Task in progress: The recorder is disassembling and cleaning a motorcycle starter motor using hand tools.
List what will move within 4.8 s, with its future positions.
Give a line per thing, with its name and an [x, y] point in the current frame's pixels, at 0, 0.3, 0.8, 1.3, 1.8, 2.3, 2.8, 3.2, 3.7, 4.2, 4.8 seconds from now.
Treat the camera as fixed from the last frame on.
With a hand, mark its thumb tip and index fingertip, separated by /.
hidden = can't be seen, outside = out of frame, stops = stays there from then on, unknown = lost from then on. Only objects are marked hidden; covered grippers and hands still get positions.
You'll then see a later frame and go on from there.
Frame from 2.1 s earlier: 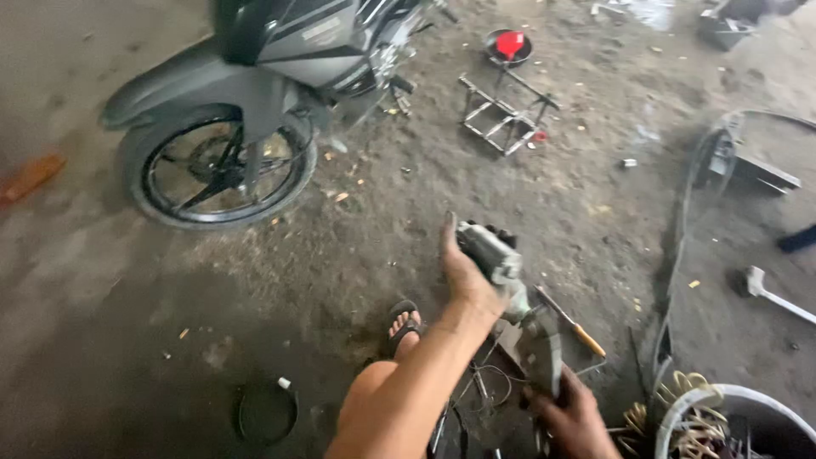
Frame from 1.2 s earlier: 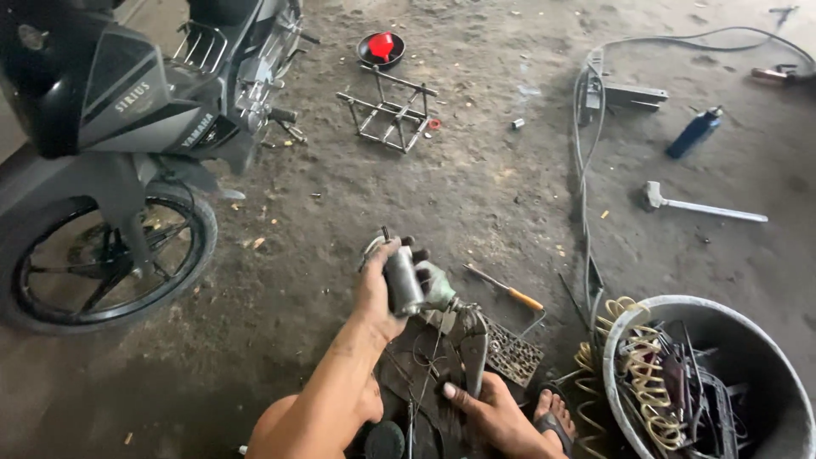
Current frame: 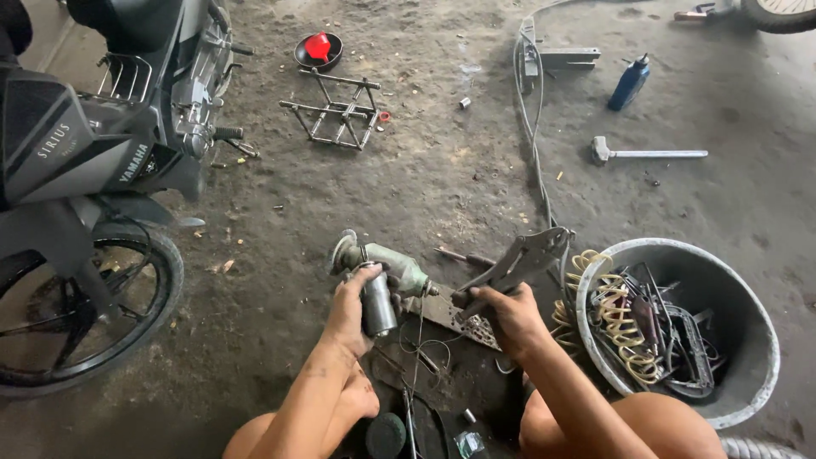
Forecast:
cylindrical metal starter motor: [376, 300] [386, 307] [359, 288] [408, 321] [370, 281] [368, 284] [372, 284] [398, 317] [342, 273] [356, 286] [358, 284]
steel locking pliers: [513, 270] [484, 272] [501, 275] [465, 286] [411, 271] [402, 269] [406, 268] [436, 289] [464, 312] [416, 359] [419, 362]
left hand: [379, 266]/[380, 270] [389, 276]/[390, 280] [341, 257]/[356, 253] [415, 290]/[428, 294] [359, 250]/[378, 250] [354, 252]/[368, 254] [359, 254]/[376, 253] [402, 283]/[420, 285] [314, 247]/[337, 237] [330, 256]/[347, 248] [333, 254]/[347, 251]
right hand: [465, 289]/[476, 278] [458, 308]/[469, 292] [501, 313]/[495, 278] [459, 307]/[456, 288] [458, 291]/[436, 318] [443, 302]/[431, 311] [429, 320]/[451, 316] [433, 330]/[426, 319] [459, 356]/[452, 330] [432, 409]/[419, 379] [427, 408]/[412, 388]

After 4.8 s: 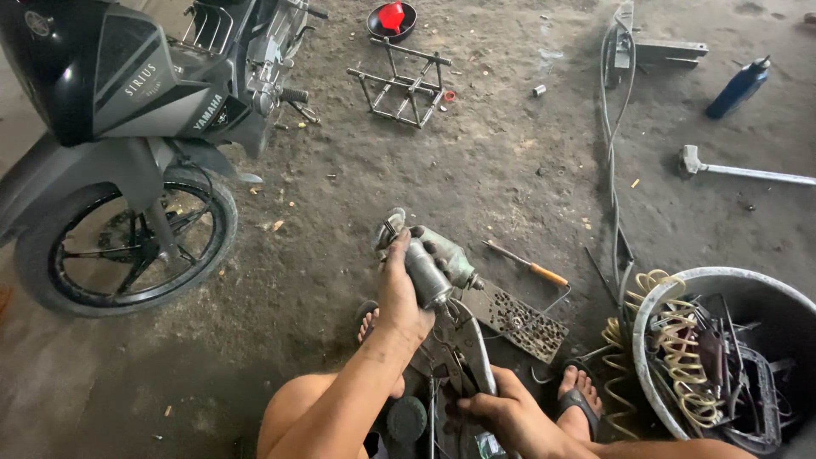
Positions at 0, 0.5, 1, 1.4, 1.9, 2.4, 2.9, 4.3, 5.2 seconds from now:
left hand: [402, 235]/[416, 234] [397, 241]/[414, 233] [400, 237]/[416, 233] [405, 238]/[419, 233] [408, 236]/[422, 241] [409, 241]/[420, 234] [404, 240]/[420, 237] [415, 239]/[427, 242] [412, 248]/[427, 240]
right hand: [470, 405]/[456, 381] [478, 407]/[458, 384] [471, 409]/[459, 384] [467, 408]/[454, 384] [467, 405]/[456, 385] [461, 399]/[457, 378] [467, 396]/[453, 373] [461, 389]/[457, 387] [459, 399]/[464, 399]

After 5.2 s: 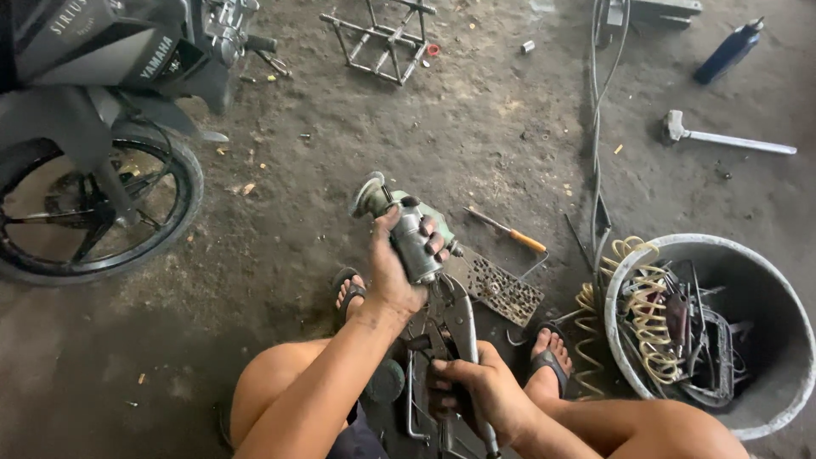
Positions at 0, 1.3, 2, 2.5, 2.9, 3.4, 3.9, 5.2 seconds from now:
cylindrical metal starter motor: [413, 246] [421, 242] [425, 244] [430, 248] [428, 247] [430, 255] stops
left hand: [394, 213]/[410, 205] [404, 207]/[415, 216] [407, 214]/[419, 221] [414, 218]/[422, 224] [410, 218]/[427, 220] [412, 224]/[425, 230] [413, 225]/[423, 232] [421, 216]/[431, 227]
right hand: [441, 368]/[446, 369] [447, 362]/[438, 351] [449, 365]/[443, 359] [445, 364]/[446, 363] [449, 363]/[423, 357] [455, 369]/[446, 356] [456, 370]/[449, 358] [456, 363]/[448, 341]

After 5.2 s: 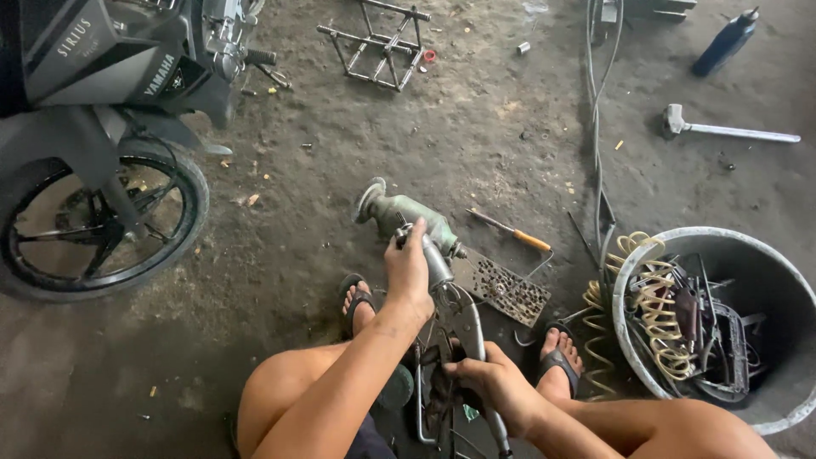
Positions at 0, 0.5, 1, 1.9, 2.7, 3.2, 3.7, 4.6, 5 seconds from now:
cylindrical metal starter motor: [430, 258] [431, 257] [433, 247] [434, 254] [434, 249] [436, 249] [433, 245] [468, 286] [449, 274]
steel locking pliers: [460, 339] [466, 338] [469, 330] [464, 332] [469, 330] [470, 333] [467, 332] [507, 318] [482, 303]
left hand: [418, 222]/[428, 232] [432, 230]/[430, 234] [440, 229]/[417, 231] [432, 228]/[429, 231] [442, 229]/[421, 230] [444, 234]/[426, 232] [441, 233]/[439, 229] [483, 264]/[489, 265] [458, 247]/[468, 252]
right hand: [458, 366]/[449, 345] [465, 366]/[456, 361] [465, 358]/[457, 357] [464, 360]/[459, 351] [464, 358]/[454, 356] [461, 361]/[454, 356] [456, 360]/[458, 357] [495, 317]/[488, 324] [475, 335]/[465, 332]

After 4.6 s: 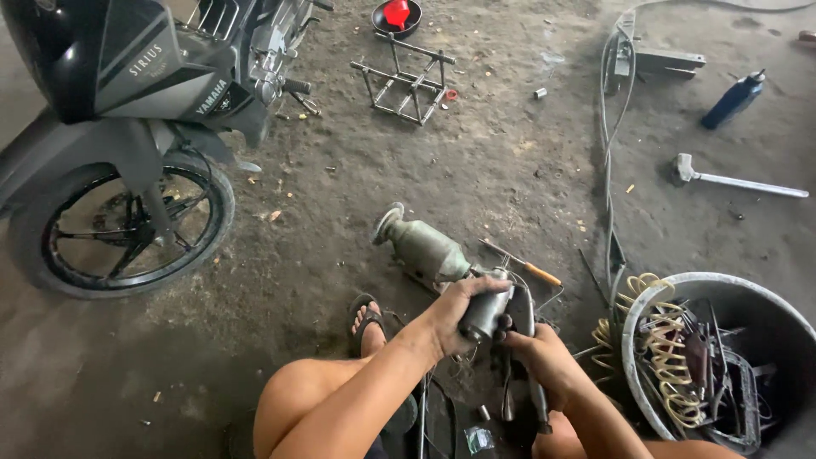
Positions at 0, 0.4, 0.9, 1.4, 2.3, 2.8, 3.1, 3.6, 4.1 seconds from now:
cylindrical metal starter motor: [486, 306] [468, 293] [428, 257] [423, 260] [424, 257] stops
steel locking pliers: [520, 342] [497, 326] [485, 328] [458, 346] stops
left hand: [501, 285]/[507, 288] [478, 268]/[487, 273] [419, 231]/[434, 236] [427, 236]/[398, 242] [429, 236]/[393, 247] [432, 238]/[413, 247] [434, 241]/[421, 248] [443, 242]/[389, 244] [437, 241]/[422, 234]
right hand: [509, 340]/[501, 347] [489, 356]/[479, 353] [470, 370]/[467, 356] [457, 386]/[452, 367] [462, 387]/[452, 369] [461, 383]/[452, 370] [467, 386]/[458, 372] [474, 386]/[462, 372] [470, 399]/[461, 369]

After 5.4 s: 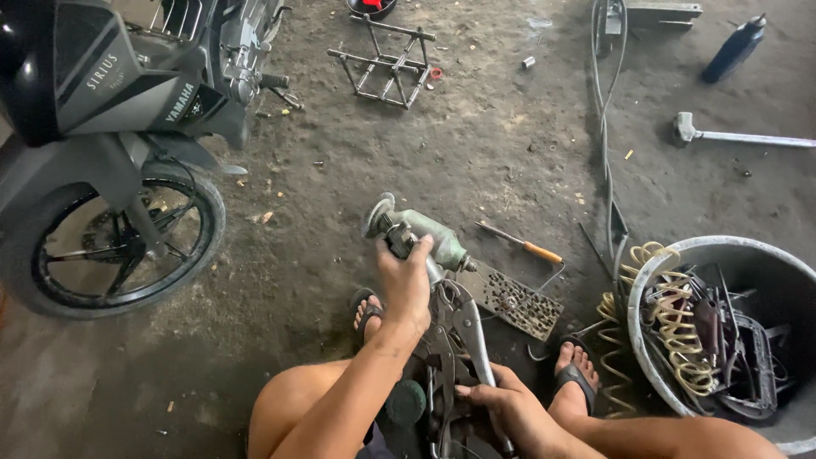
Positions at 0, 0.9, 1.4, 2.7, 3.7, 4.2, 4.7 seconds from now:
cylindrical metal starter motor: [416, 252] [422, 258] [424, 260] [354, 221] [216, 242] [293, 452] outside
steel locking pliers: [460, 342] [465, 345] [465, 347] [474, 349] [475, 414] hidden hidden
left hand: [425, 240]/[407, 225] [431, 252]/[420, 237] [433, 253]/[420, 231] [353, 202]/[348, 197] [192, 226]/[215, 218] [278, 430]/[285, 447] [375, 453]/outside
right hand: [469, 393]/[454, 372] [461, 381]/[456, 372] [457, 372]/[455, 380] [494, 383]/[496, 376] [441, 355]/[447, 347] [401, 335]/[385, 298] [369, 319]/[379, 302]

